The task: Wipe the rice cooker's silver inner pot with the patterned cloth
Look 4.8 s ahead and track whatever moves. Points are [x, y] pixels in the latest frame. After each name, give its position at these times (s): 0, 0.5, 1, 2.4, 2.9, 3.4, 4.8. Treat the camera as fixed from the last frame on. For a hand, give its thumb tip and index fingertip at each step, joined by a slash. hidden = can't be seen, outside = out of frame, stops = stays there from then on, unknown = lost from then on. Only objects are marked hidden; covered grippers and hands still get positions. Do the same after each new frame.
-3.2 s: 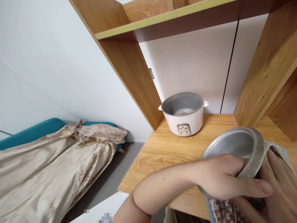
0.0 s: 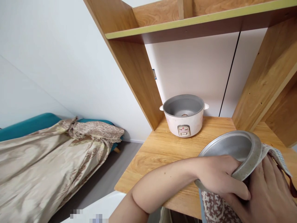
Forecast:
patterned cloth: [246, 195] [248, 192] [249, 192] [245, 192] [245, 191] [247, 192] [247, 188]
left hand: [252, 205]/[238, 193] [246, 203]/[230, 191] [251, 207]/[232, 193] [250, 206]/[233, 193] [249, 203]/[231, 192] [248, 206]/[234, 196] [244, 200]/[235, 189]
right hand: [223, 188]/[246, 154] [226, 181]/[247, 148] [230, 180]/[247, 149] [224, 183]/[247, 152] [223, 183]/[244, 151] [225, 183]/[246, 150] [229, 175]/[241, 145]

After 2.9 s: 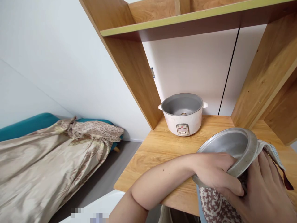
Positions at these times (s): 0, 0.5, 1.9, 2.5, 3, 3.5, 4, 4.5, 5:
patterned cloth: [243, 188] [244, 189] [245, 185] [243, 186] [240, 185] [242, 183] [243, 183] [238, 185] [239, 185]
left hand: [246, 200]/[228, 189] [245, 203]/[231, 194] [242, 198]/[233, 187] [246, 202]/[235, 190] [244, 197]/[225, 187] [242, 193]/[220, 185] [240, 197]/[232, 186] [241, 193]/[225, 184] [240, 192]/[226, 184]
right hand: [222, 180]/[243, 149] [223, 180]/[244, 148] [227, 172]/[240, 143] [225, 175]/[241, 146] [217, 176]/[240, 146] [224, 172]/[239, 143] [226, 170]/[239, 143] [217, 174]/[239, 145] [218, 173]/[242, 146]

